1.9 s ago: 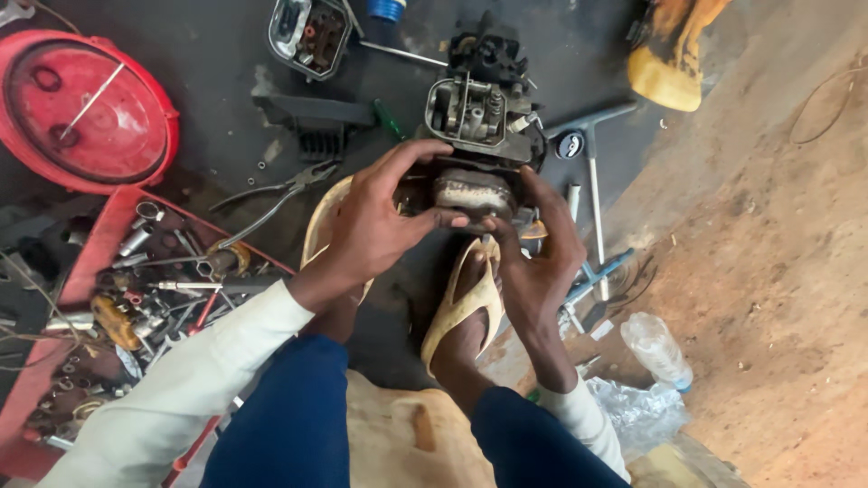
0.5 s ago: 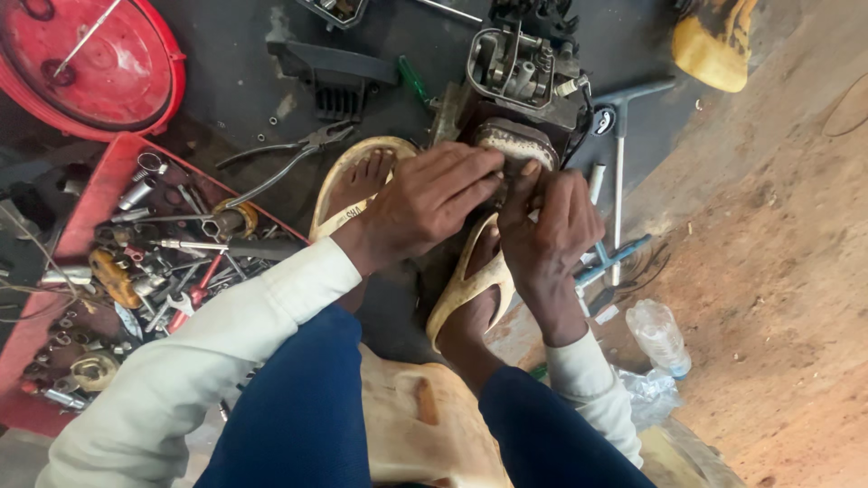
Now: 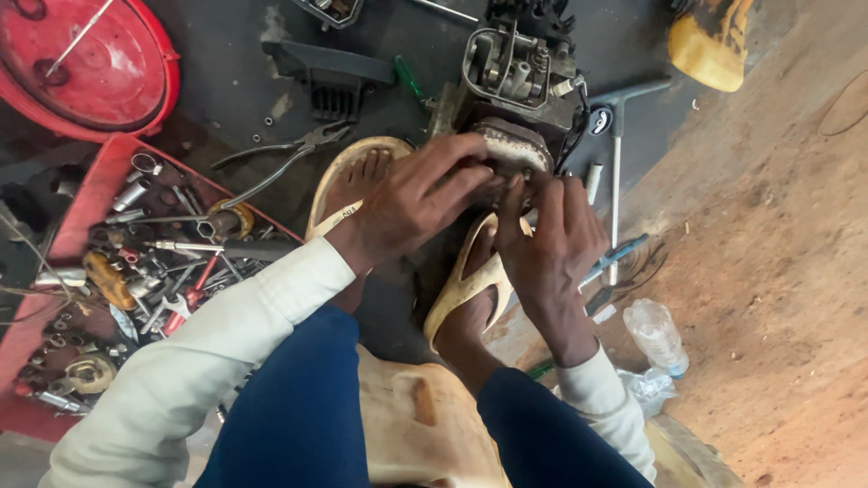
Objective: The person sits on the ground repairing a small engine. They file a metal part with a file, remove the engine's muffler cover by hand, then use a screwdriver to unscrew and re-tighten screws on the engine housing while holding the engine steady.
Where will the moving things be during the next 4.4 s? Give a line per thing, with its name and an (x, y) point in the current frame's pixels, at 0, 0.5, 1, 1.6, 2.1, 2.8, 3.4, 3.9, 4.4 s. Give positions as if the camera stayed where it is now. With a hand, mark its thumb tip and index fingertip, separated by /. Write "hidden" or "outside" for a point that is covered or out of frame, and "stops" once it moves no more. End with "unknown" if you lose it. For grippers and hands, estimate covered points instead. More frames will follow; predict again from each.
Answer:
small black and grey engine: (515, 84) (515, 84) (515, 84) (515, 84) (515, 84) (513, 91) (510, 111) (506, 153) (509, 144)
oval metal muffler: (513, 150) (510, 150) (512, 151) (513, 151) (511, 149) (513, 159) (548, 183) (567, 219) (537, 208)
left hand: (488, 185)/(498, 161) (488, 188)/(501, 165) (485, 184)/(497, 159) (475, 190)/(502, 160) (486, 198)/(510, 169) (490, 195)/(524, 158) (536, 223)/(573, 200) (554, 256)/(602, 244) (533, 247)/(565, 234)
right hand: (518, 178)/(532, 187) (522, 170)/(528, 189) (517, 177)/(529, 195) (516, 183)/(536, 194) (527, 164)/(533, 199) (489, 212)/(583, 152) (529, 203)/(594, 111) (569, 214)/(612, 109) (551, 234)/(569, 203)

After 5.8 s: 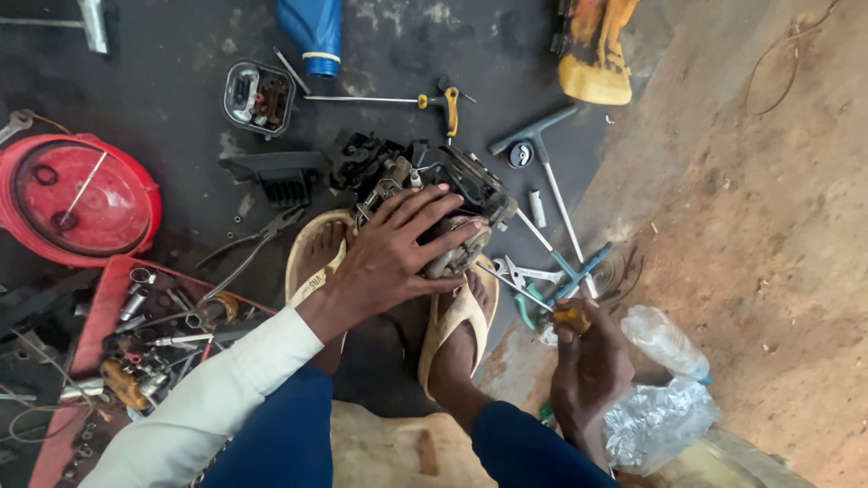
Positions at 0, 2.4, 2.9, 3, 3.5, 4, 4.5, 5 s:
small black and grey engine: (420, 192) hidden hidden hidden (448, 214) (405, 202) (393, 197) (379, 198)
oval metal muffler: (456, 247) hidden hidden hidden (486, 251) (449, 249) (444, 249) (436, 250)
yellow T-handle screwdriver: (559, 314) hidden hidden hidden (522, 337) (537, 314) (532, 324) (543, 314)
right hand: (566, 328)/(589, 303) (503, 348)/(512, 322) (489, 346)/(497, 324) (487, 339)/(491, 317) (507, 365)/(504, 313) (533, 324)/(543, 293) (532, 347)/(533, 309) (563, 330)/(560, 302)

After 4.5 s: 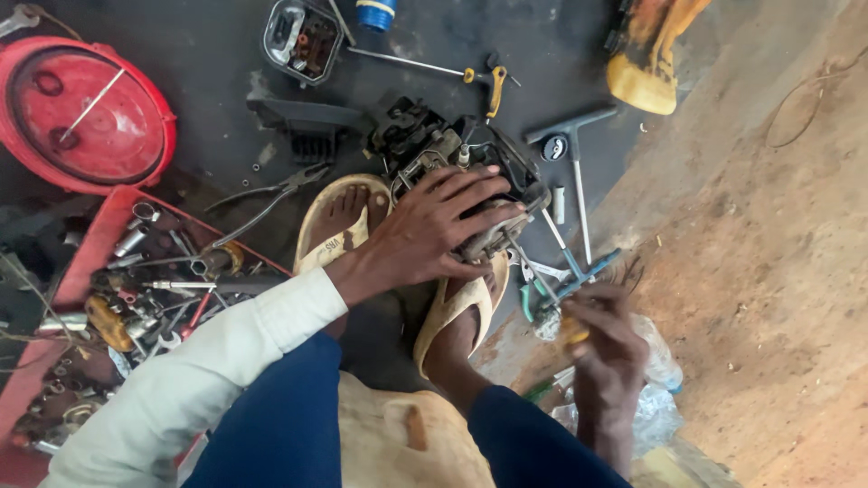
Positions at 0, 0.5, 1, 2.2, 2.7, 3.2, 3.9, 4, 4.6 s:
left hand: (496, 277)/(534, 200) (479, 280)/(542, 199) (484, 281)/(541, 199) (482, 282)/(539, 196) (491, 278)/(542, 192) (484, 279)/(546, 193) (489, 278)/(541, 224) (488, 278)/(540, 227) (482, 279)/(537, 228)
right hand: (565, 341)/(567, 303) (594, 329)/(591, 300) (590, 336)/(579, 294) (561, 342)/(566, 300) (593, 315)/(594, 296) (562, 317)/(578, 288) (564, 340)/(560, 313) (563, 341)/(557, 316) (568, 331)/(561, 309)

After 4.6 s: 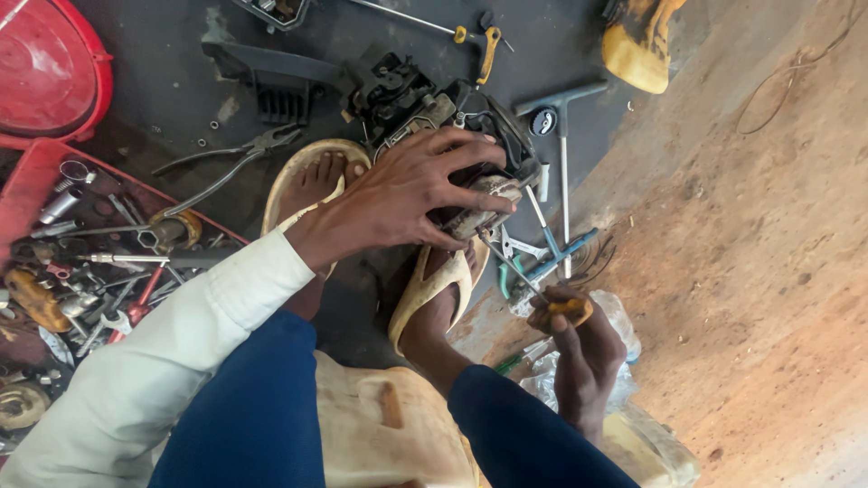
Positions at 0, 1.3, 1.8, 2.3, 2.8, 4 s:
small black and grey engine: (449, 134) (513, 150) (507, 150) (512, 147) (499, 147) (488, 147)
oval metal muffler: (483, 206) (517, 218) (514, 217) (522, 220) (512, 218) (508, 219)
yellow T-handle screwdriver: (553, 306) (536, 320) (534, 315) (537, 309) (540, 309) (522, 314)
left hand: (478, 261)/(542, 210) (506, 251)/(581, 208) (517, 237)/(577, 202) (516, 264)/(595, 207) (503, 260)/(581, 207) (500, 263)/(577, 208)
right hand: (559, 315)/(551, 291) (538, 352)/(548, 308) (524, 341)/(549, 306) (530, 331)/(555, 289) (537, 323)/(570, 283) (544, 324)/(537, 285)

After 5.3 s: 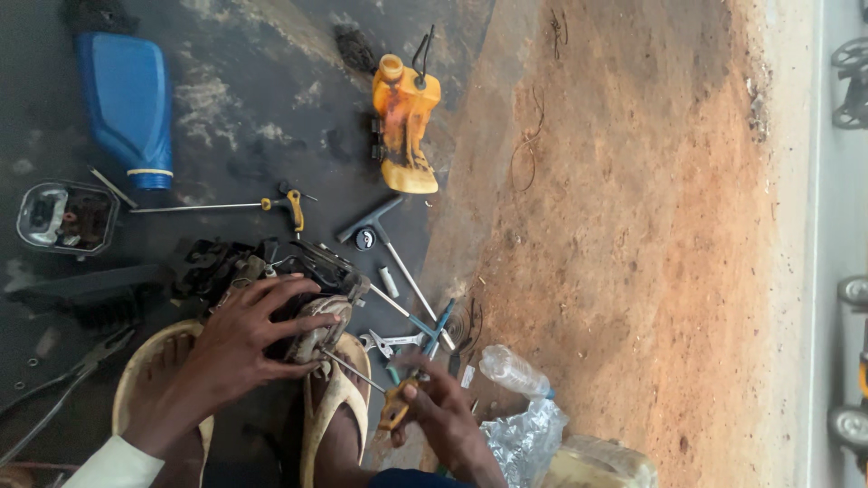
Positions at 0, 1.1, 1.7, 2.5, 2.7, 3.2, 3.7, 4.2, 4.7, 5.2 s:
small black and grey engine: (278, 285) (305, 287) (277, 292) (263, 285) stops
oval metal muffler: (319, 329) (338, 328) (316, 329) (313, 326) stops
yellow T-handle screwdriver: (388, 399) (393, 395) (401, 402) (405, 388) (400, 391) (395, 401) (390, 392) (391, 397) (394, 397) (396, 388)
left hand: (323, 368)/(365, 304) (346, 365)/(391, 316) (322, 368)/(349, 314) (321, 371)/(341, 316) stops
right hand: (401, 393)/(393, 367) (404, 416)/(395, 384) (408, 421)/(397, 385) (405, 396)/(411, 364) (412, 392)/(409, 360) (413, 411)/(403, 382) (402, 414)/(405, 368) (399, 419)/(397, 374) (405, 419)/(399, 375) (401, 405)/(398, 373)

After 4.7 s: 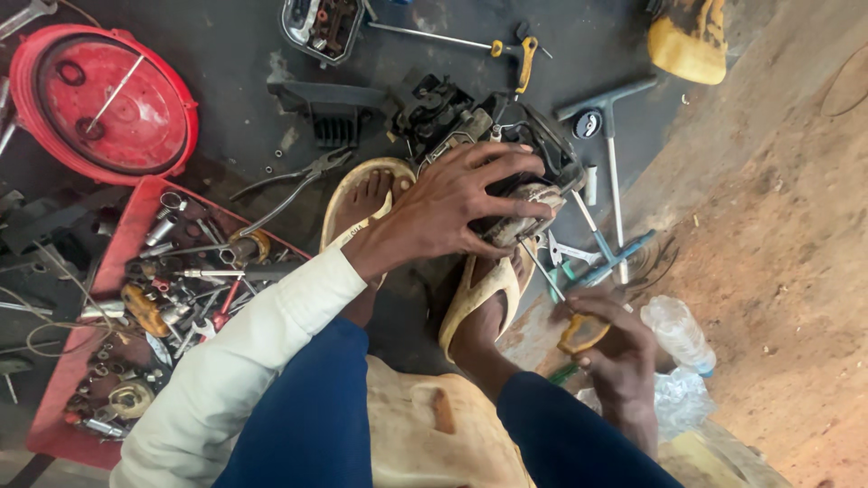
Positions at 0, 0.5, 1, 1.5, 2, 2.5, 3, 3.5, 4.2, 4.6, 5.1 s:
yellow T-handle screwdriver: (576, 321) (587, 316) (583, 316) (586, 313) (579, 318) (582, 315) (586, 314) (584, 315) (584, 315) (587, 314) (611, 313)
right hand: (584, 351)/(588, 300) (589, 337)/(593, 300) (590, 335)/(604, 303) (590, 325)/(607, 289) (604, 322)/(605, 293) (595, 330)/(623, 294) (586, 333)/(599, 296) (578, 336)/(589, 295) (570, 330)/(587, 294) (628, 315)/(586, 308) (586, 306)/(604, 296)

